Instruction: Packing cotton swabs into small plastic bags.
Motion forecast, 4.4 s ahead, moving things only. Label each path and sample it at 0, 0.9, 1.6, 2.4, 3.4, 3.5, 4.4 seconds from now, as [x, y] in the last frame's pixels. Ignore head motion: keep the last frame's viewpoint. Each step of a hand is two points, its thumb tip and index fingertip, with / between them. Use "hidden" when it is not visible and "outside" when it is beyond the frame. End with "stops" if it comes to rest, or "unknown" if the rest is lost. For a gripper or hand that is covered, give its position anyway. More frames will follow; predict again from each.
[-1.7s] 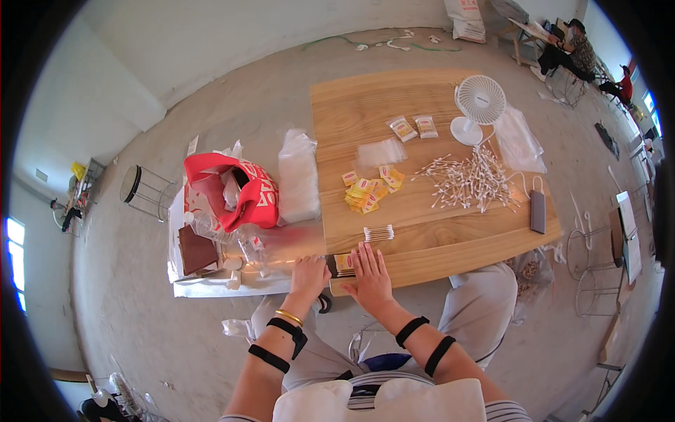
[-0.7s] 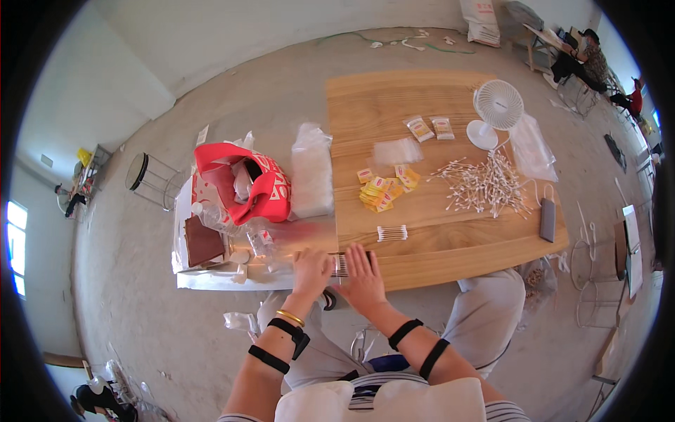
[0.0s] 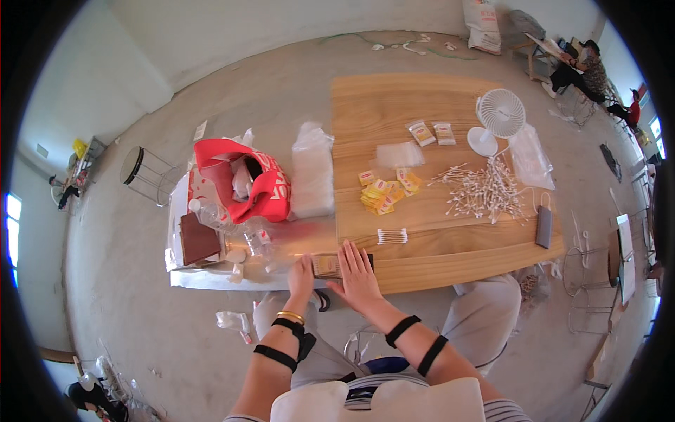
bunch of cotton swabs: [392, 236] [389, 252] [391, 251] [394, 250] [396, 254] [395, 255] hidden
left hand: [305, 254]/[308, 262] [404, 276]/[396, 245] unknown
right hand: [329, 282]/[343, 246] [452, 213]/[452, 210] [418, 254]/[416, 236] [448, 223]/[448, 214] [421, 230]/[418, 225] [412, 233]/[410, 225] [431, 251]/[427, 243]

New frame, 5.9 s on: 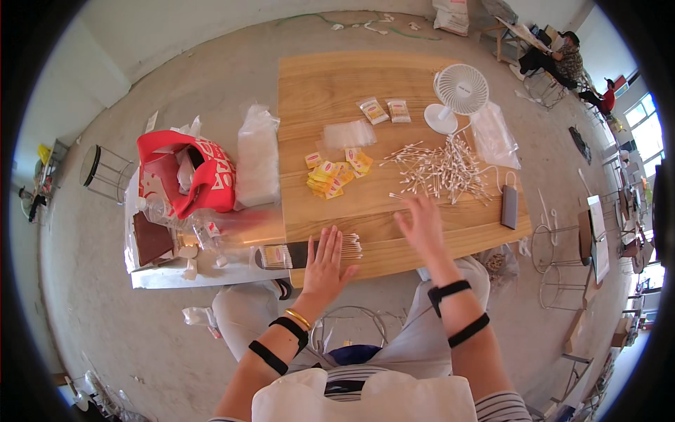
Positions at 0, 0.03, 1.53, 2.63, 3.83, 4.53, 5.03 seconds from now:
bunch of cotton swabs: hidden hidden [346, 245] [345, 246] [304, 253] [295, 254] [283, 255]
right hand: [392, 220]/[398, 207] [389, 226]/[396, 208] [410, 209]/[412, 198] [351, 267]/[359, 227] [313, 267]/[316, 233] [304, 272]/[316, 232] [307, 271]/[309, 237]

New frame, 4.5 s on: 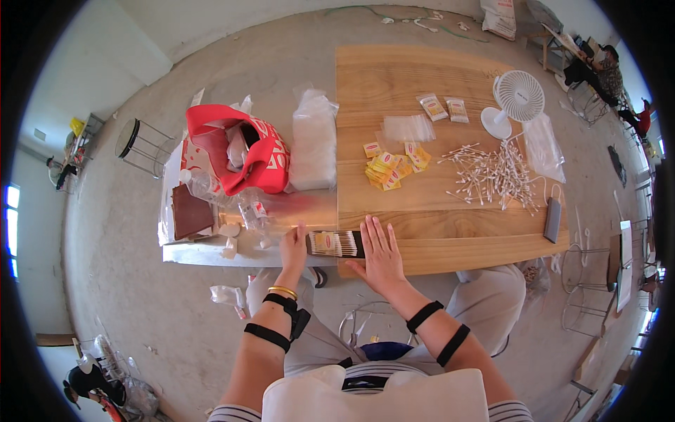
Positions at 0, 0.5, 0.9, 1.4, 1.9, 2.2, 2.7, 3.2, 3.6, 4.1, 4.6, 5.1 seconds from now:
bunch of cotton swabs: hidden hidden hidden hidden [408, 221] [416, 232] [409, 235] [416, 234] stops
left hand: [302, 221]/[302, 235] [299, 225]/[296, 227] [381, 251]/[368, 222] [411, 257]/[406, 222] [407, 259]/[401, 222] [409, 244]/[410, 206] [395, 247]/[399, 220] [400, 239]/[400, 234] [394, 246]/[394, 242] [403, 242]/[411, 219] [401, 241]/[408, 219] [403, 247]/[406, 220]
right hand: [348, 262]/[365, 223] [352, 262]/[358, 228] [450, 208]/[453, 201] [456, 178]/[467, 169] [422, 230]/[424, 218] [475, 205]/[473, 194] [428, 219]/[432, 217] [430, 228]/[436, 219] [437, 232]/[441, 227] [448, 224]/[447, 208] [455, 216]/[457, 211] [433, 215]/[436, 209]

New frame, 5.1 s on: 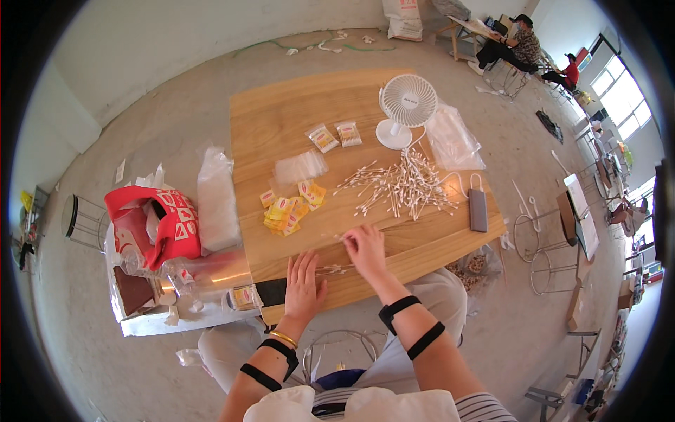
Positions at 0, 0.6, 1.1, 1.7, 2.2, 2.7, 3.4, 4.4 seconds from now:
bunch of cotton swabs: [333, 269] [336, 266] [332, 266] [333, 267] [332, 267] [322, 272] stops
left hand: [324, 282]/[318, 257] [323, 284]/[321, 259] [323, 283]/[315, 255] [324, 283]/[316, 253] [323, 282]/[313, 253] [325, 281]/[315, 253] [336, 289]/[310, 258] [338, 297]/[314, 263]
right hand: [347, 243]/[347, 238] [366, 213]/[366, 210] [338, 243]/[337, 235] [338, 231]/[340, 221] [333, 247]/[332, 244] [327, 250]/[320, 243] [349, 248]/[348, 240] [347, 249]/[347, 241]

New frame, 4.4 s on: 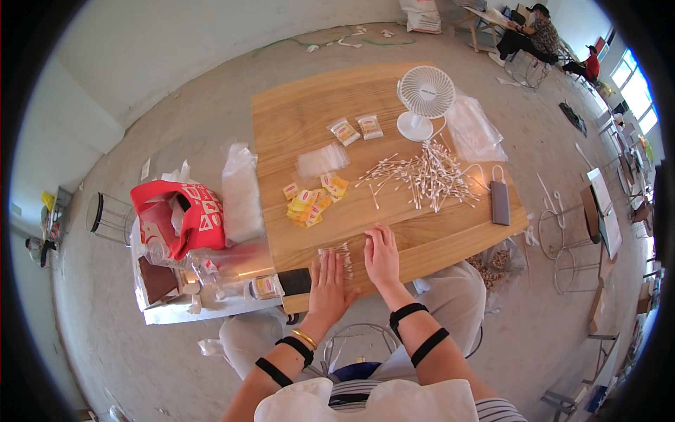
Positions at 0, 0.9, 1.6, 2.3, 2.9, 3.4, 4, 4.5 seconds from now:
left hand: [359, 289]/[335, 255] [352, 262]/[330, 229] [359, 278]/[336, 243] [357, 273]/[333, 241] [361, 291]/[339, 258] [363, 287]/[337, 255] [342, 274]/[326, 232] [340, 271]/[323, 235]

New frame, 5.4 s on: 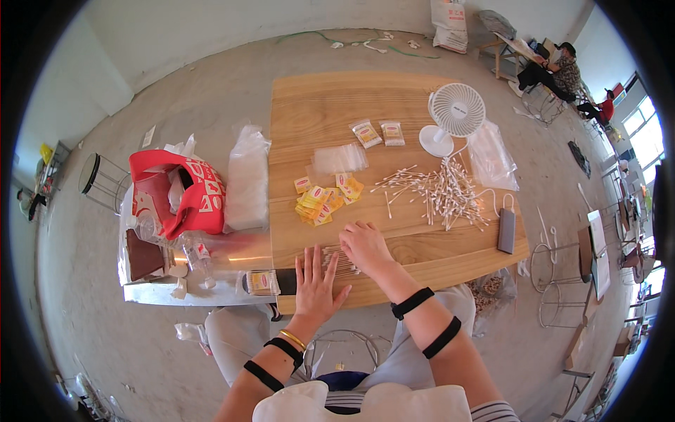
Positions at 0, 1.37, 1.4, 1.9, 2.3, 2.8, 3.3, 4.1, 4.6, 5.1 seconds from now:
bunch of cotton swabs: [340, 261] [345, 264] [344, 264] [344, 263] [333, 265] [339, 267] [329, 266] [323, 271] stops
left hand: [348, 286]/[334, 253] [350, 282]/[338, 250] [350, 282]/[339, 251] [344, 283]/[327, 250] [347, 280]/[317, 250] [351, 282]/[331, 252] [243, 272]/[228, 253] [313, 303]/[305, 281] [319, 308]/[318, 281] [321, 307]/[318, 279]
right hand: [344, 245]/[345, 244] [351, 249]/[353, 246] [351, 248]/[353, 246] [362, 271]/[367, 237] [338, 282]/[342, 248] [339, 282]/[343, 248] [329, 280]/[337, 248] [341, 275]/[336, 259] [344, 273]/[341, 257] [338, 281]/[333, 269]

